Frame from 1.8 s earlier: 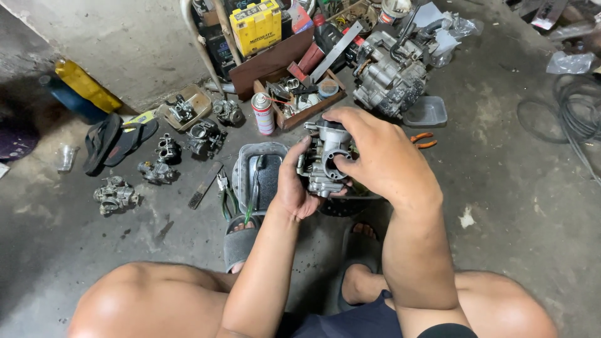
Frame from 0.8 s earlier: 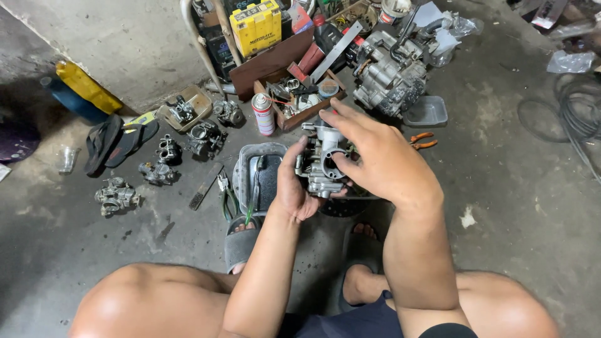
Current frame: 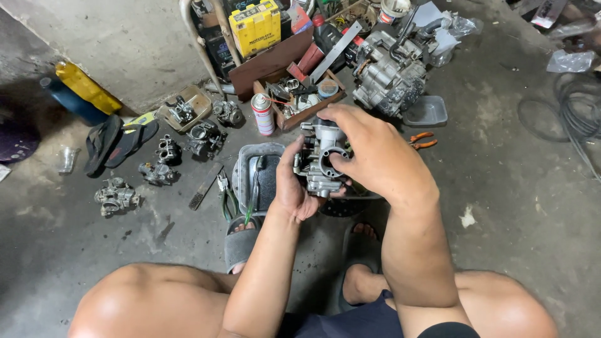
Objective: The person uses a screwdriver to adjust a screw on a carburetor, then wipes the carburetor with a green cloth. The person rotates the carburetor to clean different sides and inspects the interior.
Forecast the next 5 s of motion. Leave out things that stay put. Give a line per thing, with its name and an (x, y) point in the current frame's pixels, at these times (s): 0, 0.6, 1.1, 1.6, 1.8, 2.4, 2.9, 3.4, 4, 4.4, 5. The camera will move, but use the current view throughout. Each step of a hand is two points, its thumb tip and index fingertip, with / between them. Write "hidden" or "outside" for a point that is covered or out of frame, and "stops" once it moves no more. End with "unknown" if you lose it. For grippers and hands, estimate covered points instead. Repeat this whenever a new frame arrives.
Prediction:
left hand: (300, 139)/(333, 143) (295, 137)/(327, 137) (293, 137)/(323, 135) (302, 139)/(334, 143) (303, 138)/(336, 143) (285, 131)/(332, 132) (282, 129)/(332, 133) (288, 133)/(333, 137) stops

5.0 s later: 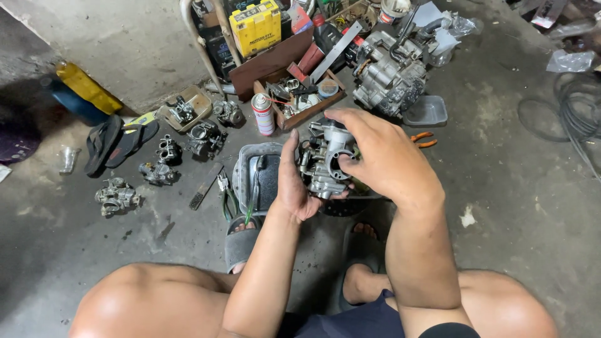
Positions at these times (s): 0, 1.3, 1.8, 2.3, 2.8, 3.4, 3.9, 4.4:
silver carburetor with black cap: (330, 159) (328, 159) (323, 156) (312, 141) (309, 139) (307, 132) (303, 129) (307, 126)
green cloth: hidden hidden hidden (355, 168) (353, 165) (335, 161) (346, 159) (339, 155)
left hand: (292, 132)/(336, 139) (290, 134)/(335, 138) (285, 131)/(331, 135) (279, 124)/(322, 127) (273, 122)/(315, 123) (267, 117)/(305, 114) (266, 124)/(297, 115) (268, 124)/(304, 115)
right hand: (349, 162)/(331, 113) (344, 173)/(329, 96) (342, 155)/(325, 110) (360, 141)/(365, 137) (356, 155)/(362, 151) (333, 174)/(335, 162) (353, 156)/(359, 156) (328, 160)/(343, 158)

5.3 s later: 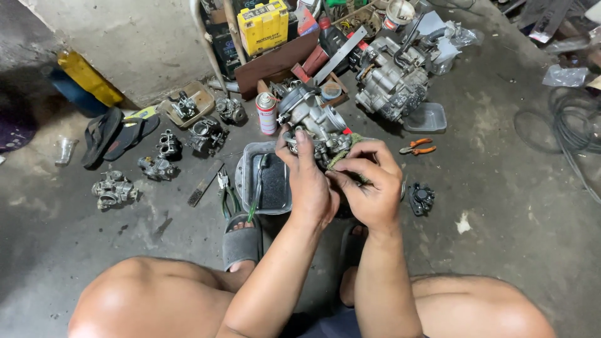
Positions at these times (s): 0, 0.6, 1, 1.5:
silver carburetor with black cap: (313, 124) (290, 125) (303, 146) (332, 170)
green cloth: (346, 155) (361, 158) (337, 184) hidden
left hand: (294, 127)/(286, 125) (251, 128)/(275, 109) (270, 142)/(293, 122) (303, 182)/(327, 136)
right hand: (327, 165)/(335, 166) (391, 135)/(395, 135) (342, 166)/(343, 163) (356, 194)/(342, 117)

